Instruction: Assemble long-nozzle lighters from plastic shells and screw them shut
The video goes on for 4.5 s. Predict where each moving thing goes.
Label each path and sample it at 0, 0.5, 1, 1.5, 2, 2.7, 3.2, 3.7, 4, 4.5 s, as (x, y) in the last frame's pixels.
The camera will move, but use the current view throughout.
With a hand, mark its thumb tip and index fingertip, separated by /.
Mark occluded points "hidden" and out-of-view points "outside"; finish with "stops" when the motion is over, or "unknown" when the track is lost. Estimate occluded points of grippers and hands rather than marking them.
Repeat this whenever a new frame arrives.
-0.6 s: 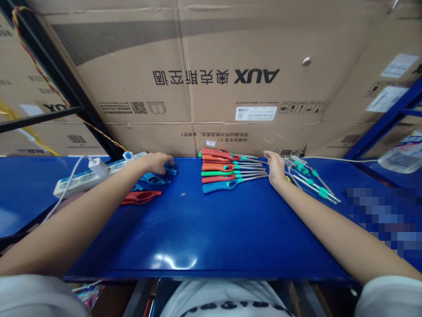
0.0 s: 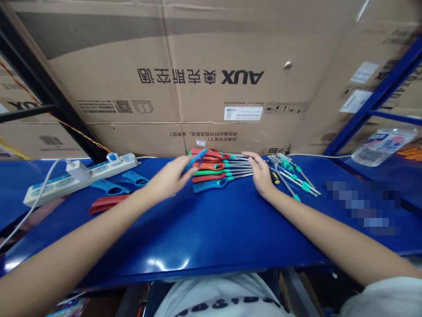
blue plastic lighter shell half (cover): (194, 161) (221, 204) (224, 202) (220, 201) (225, 190) (219, 194) stops
blue plastic lighter shell half (base): (194, 163) (221, 208) (224, 207) (220, 205) (221, 199) (223, 215) (222, 213) (223, 211) stops
left hand: (197, 171)/(200, 162) (221, 214)/(225, 203) (220, 213)/(223, 199) (212, 212)/(217, 199) (206, 206)/(211, 184) (203, 200)/(210, 190) (211, 206)/(216, 198) (216, 218)/(219, 210) stops
right hand: (250, 158)/(242, 156) (227, 214)/(218, 199) (234, 212)/(238, 203) (235, 209)/(236, 205) (240, 182)/(242, 185) (233, 207)/(243, 208) (233, 207)/(244, 208) (233, 207)/(234, 202) (246, 179)/(247, 179) (288, 166)/(290, 167)

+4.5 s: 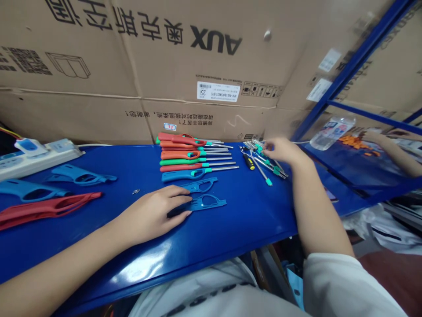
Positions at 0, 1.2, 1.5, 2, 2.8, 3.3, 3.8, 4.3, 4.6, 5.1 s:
blue plastic lighter shell half (base): (200, 203) (199, 202) (198, 202) (194, 203) (187, 207) stops
metal lighter nozzle with green collar and white wires: hidden (270, 160) (269, 160) (257, 151) (212, 179) (213, 176) (220, 196) stops
right hand: (262, 153)/(263, 153) (262, 159)/(262, 159) (262, 152)/(263, 152) (248, 147)/(250, 147) (215, 183)/(211, 182) (216, 182)/(214, 179) (219, 203)/(223, 199) (219, 202)/(217, 202) (219, 199)/(219, 200) (219, 201)/(223, 196)

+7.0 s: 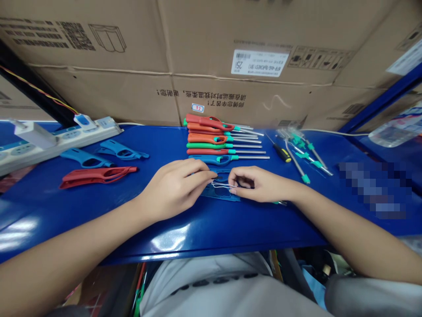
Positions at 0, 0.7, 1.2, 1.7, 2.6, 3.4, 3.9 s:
metal lighter nozzle with green collar and white wires: (243, 190) (244, 193) (249, 198) (251, 195) (246, 188) (243, 189) (242, 189)
left hand: (208, 181)/(217, 177) (208, 182)/(217, 178) (206, 181)/(219, 177) (208, 180)/(215, 179) (209, 183)/(216, 182) (208, 185)/(215, 184) (209, 185)/(214, 186)
right hand: (231, 194)/(233, 191) (232, 190)/(231, 191) (233, 189)/(230, 203) (243, 198)/(238, 192) (249, 191)/(245, 191) (246, 188)/(243, 193) (246, 188)/(253, 196)

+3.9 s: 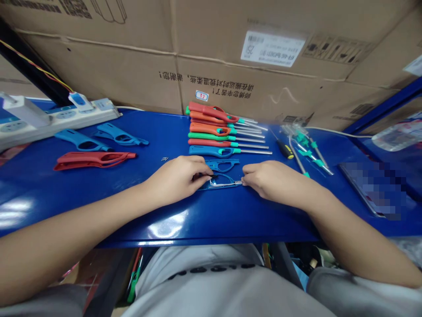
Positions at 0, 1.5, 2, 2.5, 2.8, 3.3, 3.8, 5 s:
left hand: (209, 176)/(214, 177) (197, 196)/(218, 182) (212, 191)/(222, 175) (215, 192)/(226, 180) (212, 191)/(220, 181) (216, 192)/(224, 189) (217, 193)/(222, 190) (217, 186)/(223, 179)
right hand: (247, 181)/(253, 190) (248, 181)/(251, 190) (232, 180)/(229, 180) (227, 180)/(228, 184) (231, 179)/(231, 182) (240, 189)/(236, 186) (237, 190)/(236, 186) (229, 180)/(233, 181)

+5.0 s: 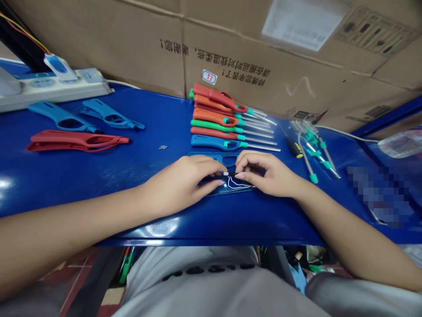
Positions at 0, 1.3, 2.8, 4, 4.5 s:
metal lighter nozzle with green collar and white wires: (250, 186) (255, 191) (267, 186) (260, 207) (260, 207)
left hand: (222, 183)/(229, 175) (222, 182)/(218, 186) (228, 179)/(233, 163) (241, 167)/(231, 170) (238, 171)/(226, 168)
right hand: (236, 177)/(239, 178) (236, 182)/(239, 184) (252, 169)/(250, 168) (241, 166)/(237, 159) (240, 165)/(236, 162)

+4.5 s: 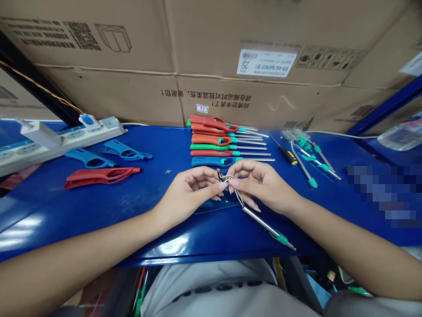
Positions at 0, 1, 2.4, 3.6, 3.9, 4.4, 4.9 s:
metal lighter nozzle with green collar and white wires: (253, 216) (255, 216) (257, 217) (258, 221) (258, 221) (259, 224) (259, 224)
left hand: (230, 186)/(222, 184) (228, 189)/(220, 182) (228, 188)/(223, 177) (229, 186)/(229, 184) (229, 190)/(229, 188) (230, 195)/(229, 191) (229, 195)/(229, 192)
right hand: (230, 180)/(229, 178) (234, 183)/(230, 184) (233, 178)/(235, 184) (231, 187)/(241, 191) (232, 191)/(242, 194) (233, 190)/(240, 196) (232, 192)/(239, 195)

